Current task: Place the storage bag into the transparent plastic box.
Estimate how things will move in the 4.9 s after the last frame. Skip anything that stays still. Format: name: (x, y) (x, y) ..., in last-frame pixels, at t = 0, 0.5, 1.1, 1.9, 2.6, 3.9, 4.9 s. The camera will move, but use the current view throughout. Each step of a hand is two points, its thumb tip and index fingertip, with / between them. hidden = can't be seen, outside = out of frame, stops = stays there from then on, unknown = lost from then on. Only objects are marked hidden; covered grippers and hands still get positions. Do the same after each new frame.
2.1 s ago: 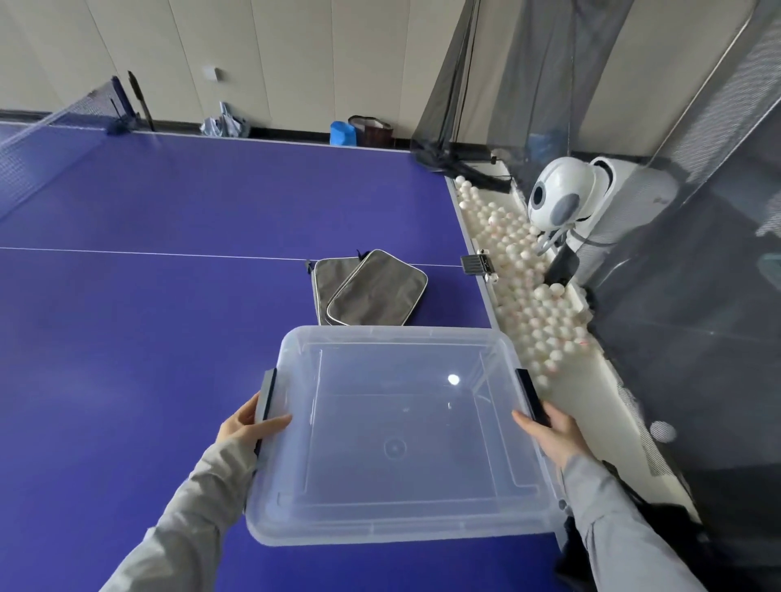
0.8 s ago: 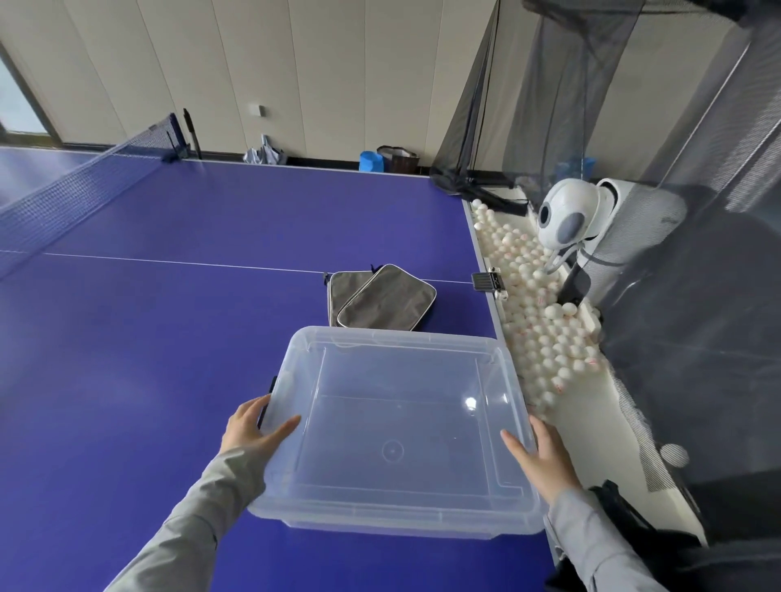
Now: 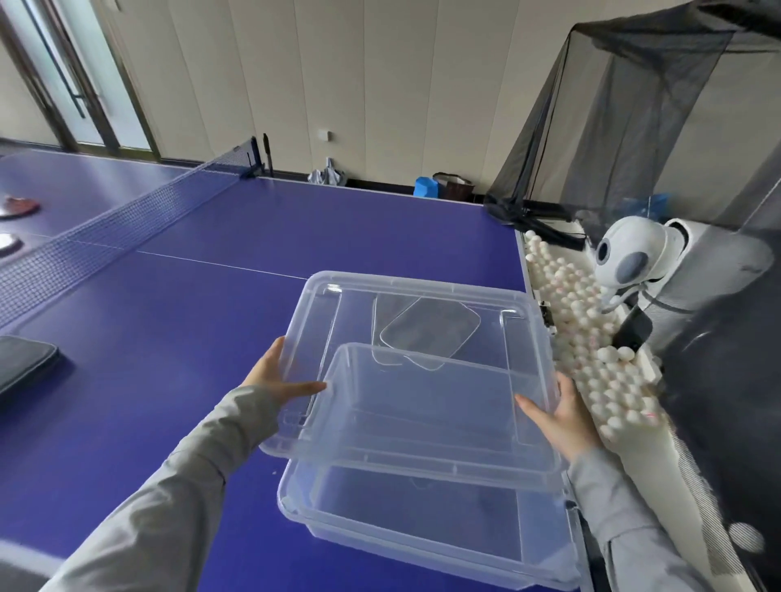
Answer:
clear plastic box lid: (417, 376) (304, 304) (248, 284) (263, 312) stops
gray zippered storage bag: (22, 364) (22, 364) (22, 364) (22, 364) (22, 364) outside outside
left hand: (327, 388)/(294, 338) (228, 311)/(211, 278) (196, 287)/(187, 267) (219, 318)/(209, 301) (180, 356)/(167, 339) outside outside
right hand: (516, 400)/(550, 374) (390, 321)/(424, 311) (299, 302)/(334, 300) (303, 329)/(334, 326) (271, 360)/(308, 346) outside/(36, 385) outside/(30, 317)

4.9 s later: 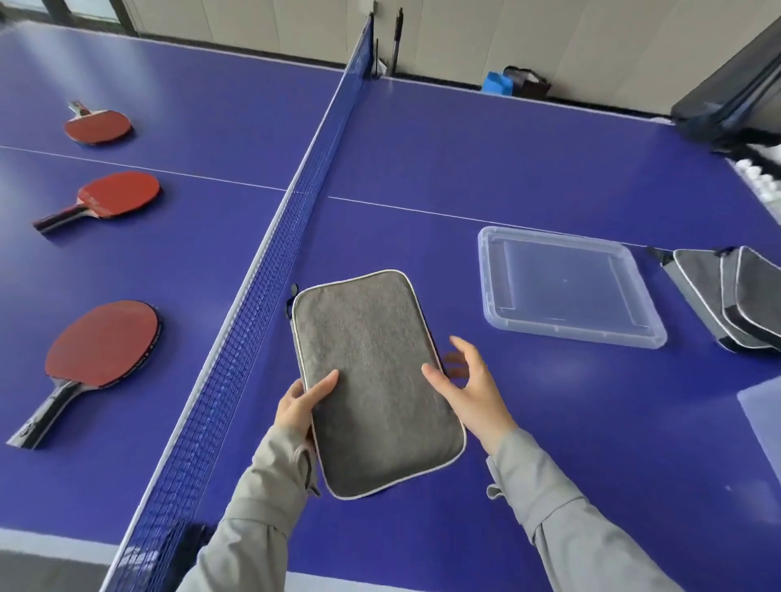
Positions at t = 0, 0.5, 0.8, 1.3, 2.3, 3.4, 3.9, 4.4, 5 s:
gray zippered storage bag: (376, 383) (495, 379) (658, 429) outside outside outside outside outside outside
left hand: (341, 376)/(335, 377) (535, 437)/(503, 412) (692, 507)/(665, 489) outside outside outside outside outside outside
right hand: (424, 366)/(445, 336) (628, 436)/(645, 414) outside outside outside outside outside outside outside

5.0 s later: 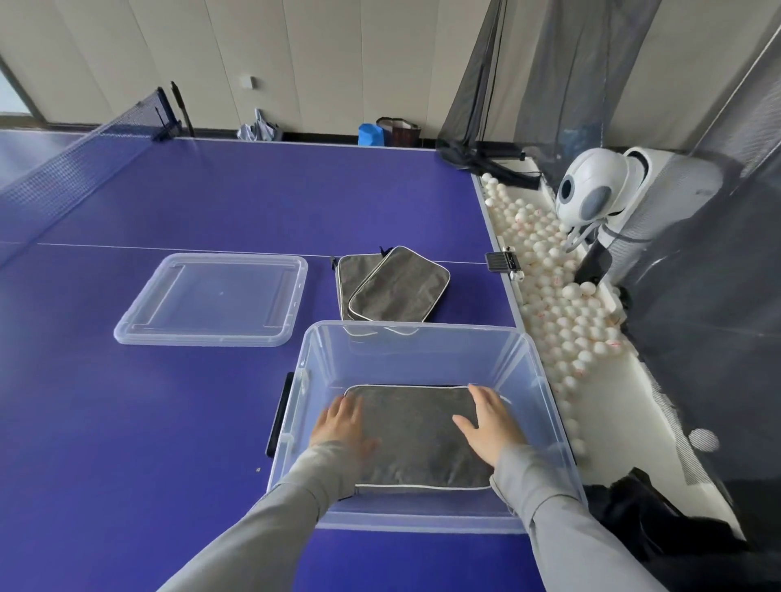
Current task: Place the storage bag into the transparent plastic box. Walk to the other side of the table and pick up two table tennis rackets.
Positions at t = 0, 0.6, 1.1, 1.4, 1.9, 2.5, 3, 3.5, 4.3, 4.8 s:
left hand: (377, 433)/(359, 387) (251, 417)/(216, 379) outside outside outside outside outside unknown
right hand: (456, 408)/(470, 378) (284, 401)/(292, 353) outside outside outside outside outside outside outside outside

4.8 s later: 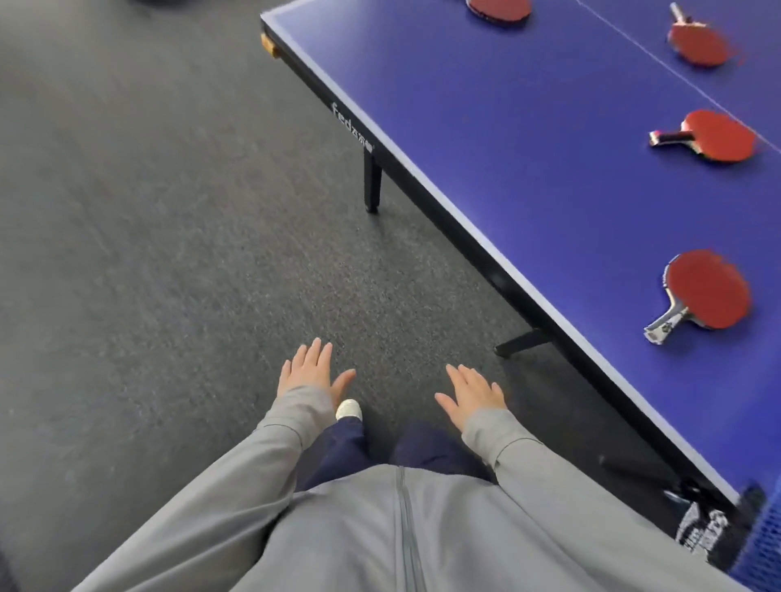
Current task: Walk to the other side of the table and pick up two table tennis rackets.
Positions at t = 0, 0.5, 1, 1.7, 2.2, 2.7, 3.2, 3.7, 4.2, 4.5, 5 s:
red racket with gray handle: (704, 293) (704, 293) (704, 293) (711, 294) (751, 268) (756, 273) (728, 265) (679, 239) (665, 223) stops
bright red racket with red-black handle: (714, 137) (714, 137) (714, 137) (714, 137) (714, 137) (723, 139) (662, 190) (637, 213) (627, 211) (625, 211) (624, 205)
left hand: (350, 366)/(325, 339) (474, 281)/(466, 247) (552, 260)/(550, 229) (578, 201)/(581, 183) (664, 146)/(658, 126) (683, 150)/(679, 148) (613, 214)/(603, 209) (603, 259)/(603, 255) (596, 261)/(620, 255) (593, 263)/(615, 258) (626, 251)/(616, 246)
right hand: (439, 390)/(450, 362) (520, 341)/(545, 330) (650, 322)/(675, 334) (664, 319)/(676, 331) (689, 283)/(701, 299) (691, 290)/(705, 300) (662, 286)/(679, 294) (634, 262)/(645, 274) (615, 240)/(631, 254) (613, 237)/(628, 253) (612, 289)/(637, 298)

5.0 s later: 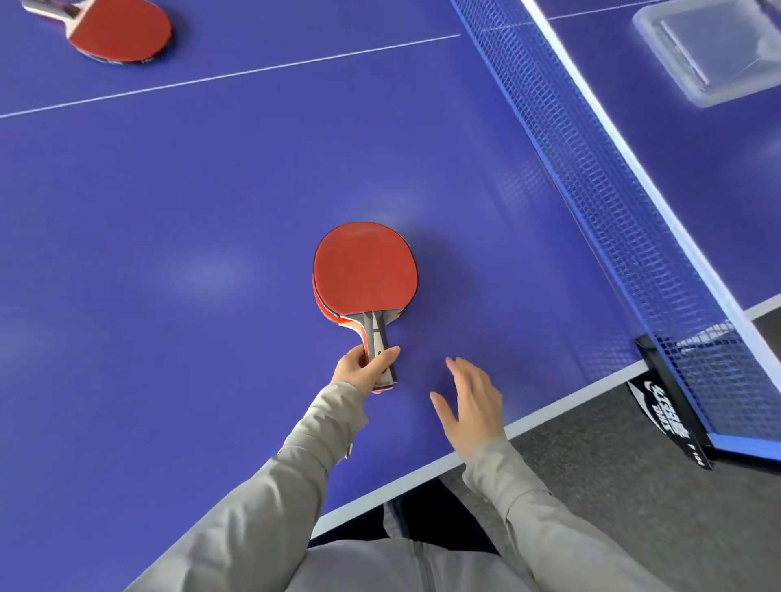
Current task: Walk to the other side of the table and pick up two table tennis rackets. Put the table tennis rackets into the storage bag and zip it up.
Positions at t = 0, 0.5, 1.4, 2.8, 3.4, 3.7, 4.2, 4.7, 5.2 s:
red racket with gray handle: (366, 277) (392, 284) outside outside outside outside (742, 196) (681, 201) (674, 206)
bright red racket with red-black handle: (330, 305) (340, 305) outside outside outside outside (725, 231) (668, 231) (671, 240)
left hand: (394, 349)/(384, 359) (398, 373)/(386, 379) outside outside outside outside (777, 252)/(741, 268) (698, 257)/(699, 268) (700, 258)/(677, 268)
right hand: (434, 391)/(449, 358) (449, 429)/(466, 390) outside outside outside outside outside (770, 243)/(763, 208) (764, 254)/(758, 214)

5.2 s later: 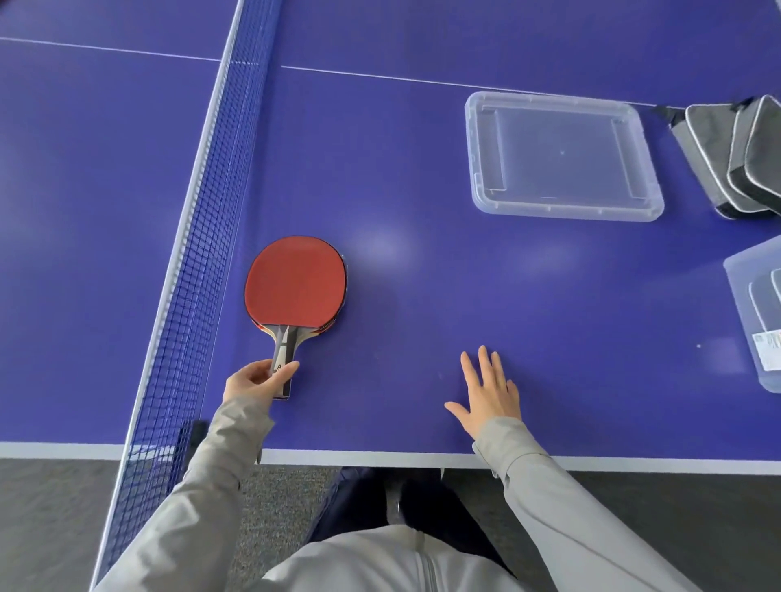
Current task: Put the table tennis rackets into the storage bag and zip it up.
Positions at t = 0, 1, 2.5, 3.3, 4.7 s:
gray zippered storage bag: (760, 151) (760, 151) (760, 151) (760, 151) outside
bright red racket with red-black handle: (269, 327) (302, 318) stops
left hand: (295, 361)/(285, 364) (311, 382)/(265, 343) outside outside outside
right hand: (448, 399)/(468, 350) (469, 400)/(493, 355) outside outside outside

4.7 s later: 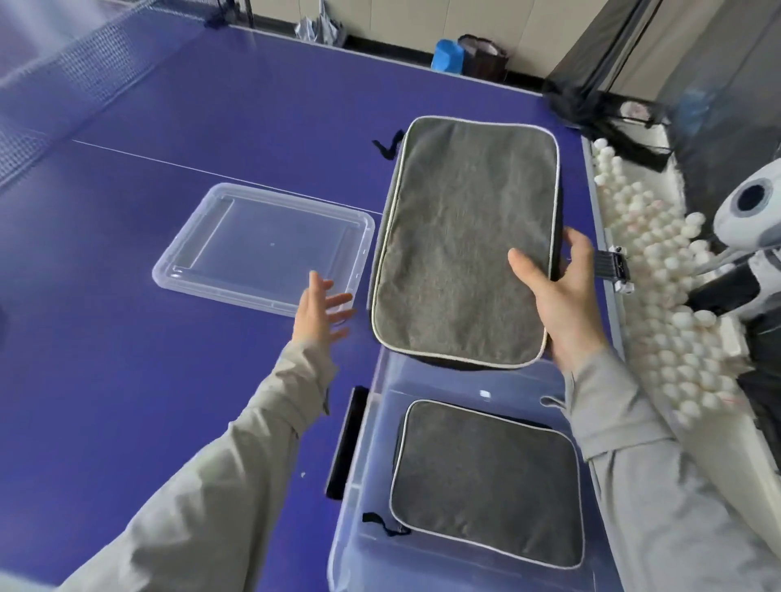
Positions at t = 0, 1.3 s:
gray zippered storage bag: (467, 242) outside
left hand: (317, 269)/(341, 280) outside
right hand: (511, 249)/(552, 226) outside

